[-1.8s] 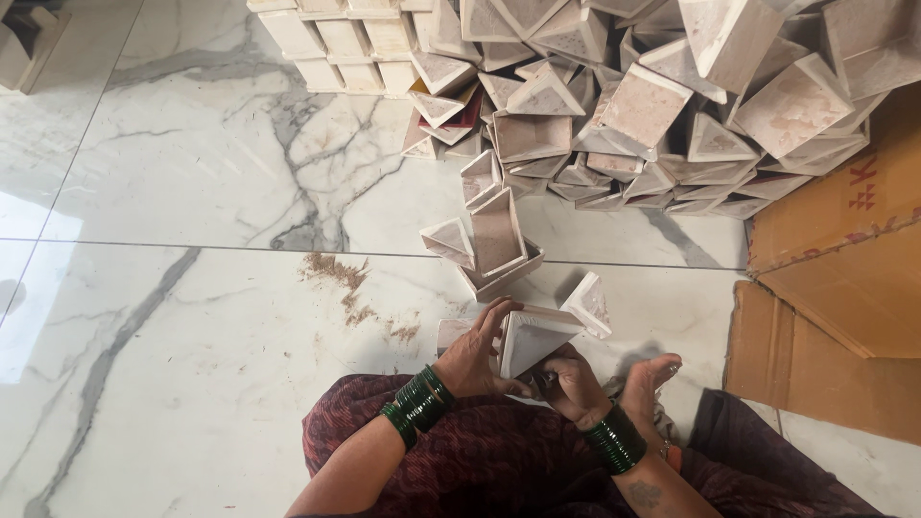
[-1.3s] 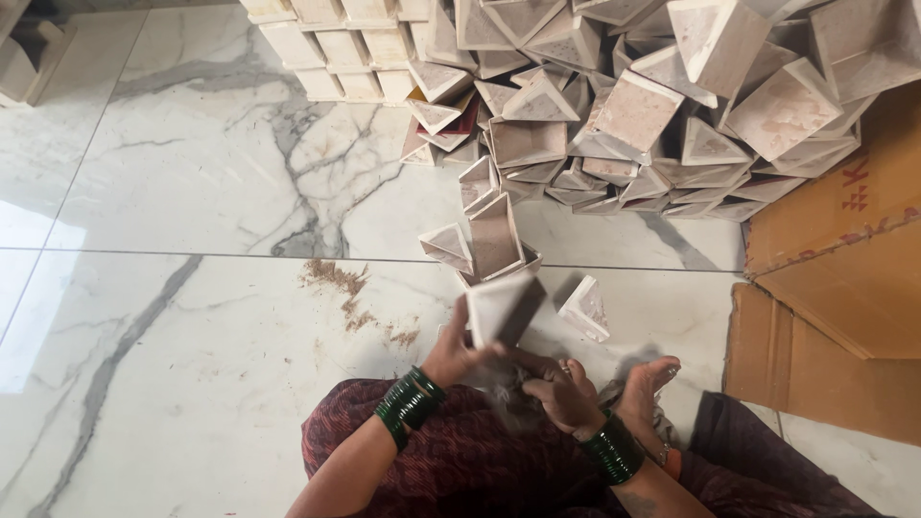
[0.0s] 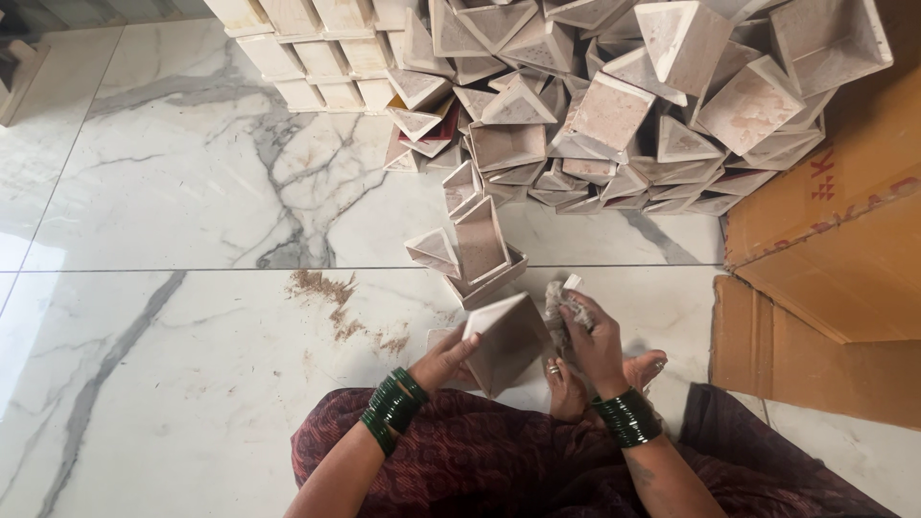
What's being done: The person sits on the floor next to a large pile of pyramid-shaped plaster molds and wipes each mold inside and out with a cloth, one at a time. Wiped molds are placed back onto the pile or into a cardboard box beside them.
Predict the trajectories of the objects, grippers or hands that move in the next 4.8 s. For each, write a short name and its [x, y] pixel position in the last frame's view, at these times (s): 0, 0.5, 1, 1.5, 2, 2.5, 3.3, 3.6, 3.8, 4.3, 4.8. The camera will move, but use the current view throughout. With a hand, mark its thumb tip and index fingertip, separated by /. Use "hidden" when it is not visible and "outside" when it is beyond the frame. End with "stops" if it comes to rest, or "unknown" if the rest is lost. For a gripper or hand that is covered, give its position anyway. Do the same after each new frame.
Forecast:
large triangular plaster mold: [505, 342] [493, 320] [499, 321] [512, 336] [492, 311] [456, 288] [472, 296] [487, 306] [482, 311] [464, 287] [438, 281]
gray wiping cloth: [563, 312] [558, 327] [555, 322] [551, 317] [547, 311] [492, 358] [511, 371] [567, 299] [540, 296] [470, 294] [442, 288]
left hand: [475, 335]/[476, 314] [456, 320]/[468, 299] [490, 344]/[474, 296] [513, 390]/[478, 304] [491, 341]/[468, 289] [440, 308]/[433, 282] [455, 319]/[445, 287] [470, 325]/[464, 290] [457, 312]/[468, 294] [425, 297]/[456, 281] [402, 297]/[422, 277]
right hand: [563, 308]/[565, 290] [569, 307]/[562, 290] [521, 353]/[511, 326] [510, 367]/[490, 350] [558, 333]/[543, 306] [499, 372]/[477, 352] [505, 379]/[486, 357] [579, 302]/[588, 278] [529, 308]/[547, 274] [537, 310]/[548, 274] [477, 357]/[492, 300]

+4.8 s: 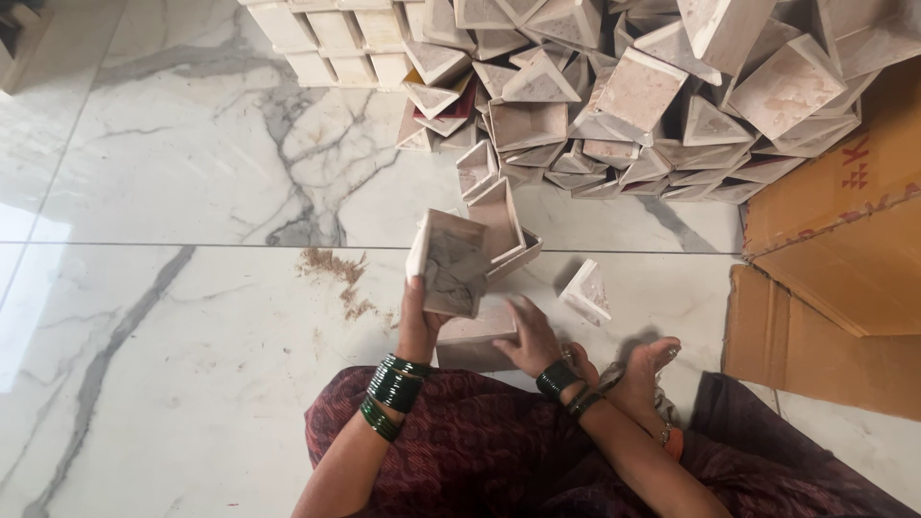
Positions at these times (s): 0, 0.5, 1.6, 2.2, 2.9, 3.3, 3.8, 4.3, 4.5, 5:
large triangular plaster mold: [449, 263] [431, 260] [432, 262] [433, 246] [459, 217] [496, 218] [506, 227] [468, 237] [439, 239] [440, 243]
gray wiping cloth: [453, 270] [436, 265] [436, 266] [436, 249] [464, 225] [507, 224] [520, 238] [472, 243] [443, 242] [444, 248]
large triangular plaster mold: [476, 338] [489, 343] [513, 238] [523, 240] stops
left hand: [413, 279]/[433, 259] [393, 281]/[426, 263] [394, 280]/[417, 260] [395, 267]/[425, 244] [413, 251]/[447, 220] [457, 245]/[473, 217] [500, 244]/[487, 218] [428, 250]/[462, 234] [398, 253]/[434, 237] [401, 260]/[435, 243]
right hand: [485, 341]/[502, 285] [500, 360]/[512, 315] [521, 252]/[540, 221] [634, 312]/[677, 289] [583, 263]/[582, 273] [457, 295]/[467, 266] [434, 342]/[442, 318] [430, 357]/[441, 352] [431, 362]/[440, 360] [437, 370]/[435, 352]

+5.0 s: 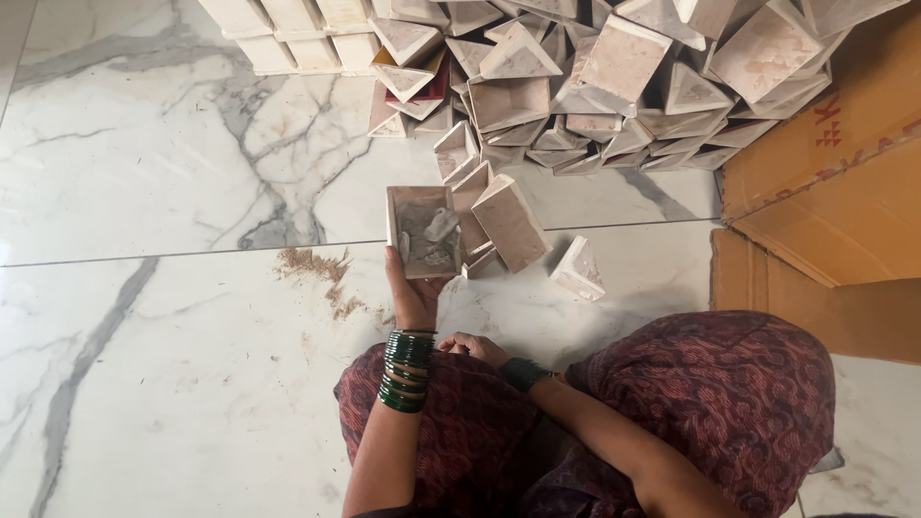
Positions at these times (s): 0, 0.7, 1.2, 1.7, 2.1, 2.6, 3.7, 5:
large triangular plaster mold: [423, 232] [392, 236] [391, 238] [395, 238] [396, 237] [413, 234] [486, 250] [472, 248]
gray wiping cloth: [427, 236] [395, 241] [394, 243] [397, 243] [400, 241] [419, 236] [513, 268] hidden
small triangular plaster mold: [577, 269] [577, 269] [594, 237] [590, 243] [595, 252] [577, 283] [632, 241] [632, 241]
left hand: [384, 253]/[416, 232] [353, 256]/[382, 234] [353, 257]/[382, 236] [358, 255]/[381, 232] [359, 254]/[387, 235] [380, 249]/[413, 234] [498, 285]/[468, 242] [449, 273]/[446, 244]
right hand: [431, 360]/[426, 342] [555, 261]/[578, 219] [588, 245]/[598, 223] [598, 241]/[599, 229] [604, 243]/[605, 232] [582, 253]/[585, 244] [529, 272]/[521, 262] [491, 300]/[488, 281]

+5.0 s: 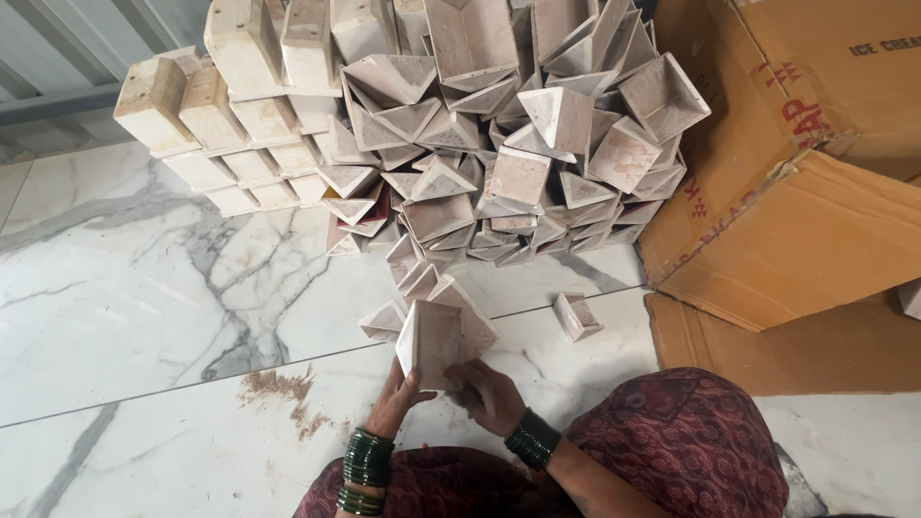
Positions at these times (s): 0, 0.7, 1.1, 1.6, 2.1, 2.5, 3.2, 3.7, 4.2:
large triangular plaster mold: [430, 344] [631, 170] [658, 97] stops
gray wiping cloth: hidden [644, 232] [688, 119] [574, 287] [404, 352] [388, 347] stops
large triangular plaster mold: [466, 314] [466, 314] [466, 314] [466, 314] [452, 313] [447, 334] [452, 373] [530, 317] [510, 348]
left hand: [413, 371]/[410, 343] [447, 404]/[437, 389] [430, 398]/[421, 387] [453, 403]/[445, 375] [407, 356]/[397, 335] [393, 345]/[384, 331] stops
right hand: [457, 392]/[451, 374] [661, 232]/[653, 212] [694, 126]/[703, 75] [567, 289]/[570, 266] [468, 343]/[463, 311] [463, 358]/[464, 309] [464, 402]/[472, 336] [548, 322]/[539, 306] [515, 351]/[532, 321]

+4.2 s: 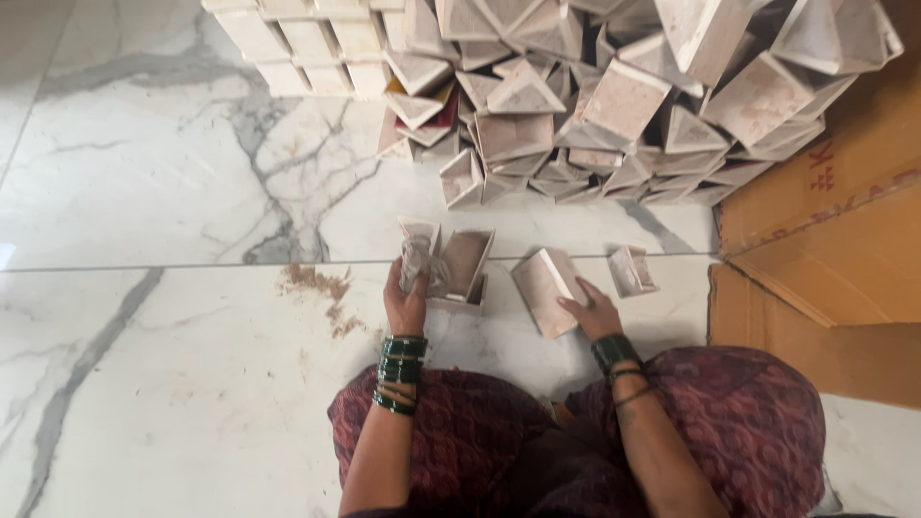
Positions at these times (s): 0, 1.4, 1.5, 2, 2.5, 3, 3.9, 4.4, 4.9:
large triangular plaster mold: [550, 291] [590, 263] stops
large triangular plaster mold: [465, 263] [465, 263] [465, 263] [441, 289] [467, 303] [504, 306] [524, 296] [645, 242] [635, 252]
right hand: [552, 294]/[575, 267] [499, 311]/[495, 267] [472, 322]/[474, 284] [482, 314]/[471, 278] [508, 326]/[497, 316] [549, 289]/[534, 300] [559, 287]/[550, 280] [645, 264]/[658, 254] [620, 288]/[633, 245]

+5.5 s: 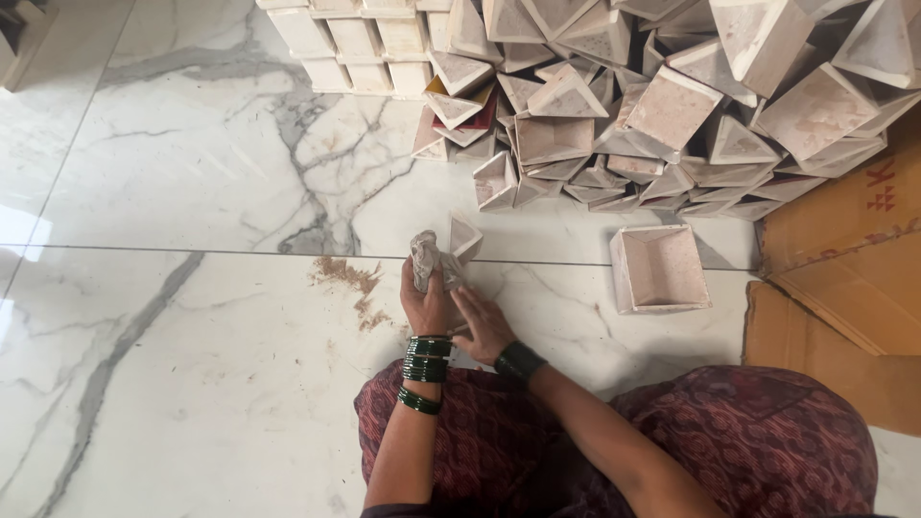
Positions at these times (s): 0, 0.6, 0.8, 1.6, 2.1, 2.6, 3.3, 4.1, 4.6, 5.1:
gray wiping cloth: [430, 260] [436, 262] [429, 264] [438, 264] [443, 264] [448, 265] [450, 267] [465, 276] [442, 269] [441, 267]
large triangular plaster mold: [455, 308] [490, 312] [496, 301] [530, 315] [559, 310] [556, 310] [558, 308] [568, 250] [683, 248] [672, 251]
left hand: [437, 264]/[422, 248] [441, 266]/[426, 249] [434, 266]/[418, 250] [443, 265]/[429, 248] [447, 268]/[435, 251] [451, 268]/[441, 252] [453, 271]/[443, 251] [460, 285]/[456, 262] [441, 278]/[439, 263] [443, 269]/[437, 254]
right hand: [446, 339]/[448, 278] [510, 336]/[512, 322] [527, 301]/[514, 317] [563, 298]/[559, 313] [601, 288]/[590, 291] [594, 284]/[586, 301] [590, 288]/[582, 296] [583, 309]/[583, 292] [655, 288]/[662, 263] [522, 299]/[513, 273]

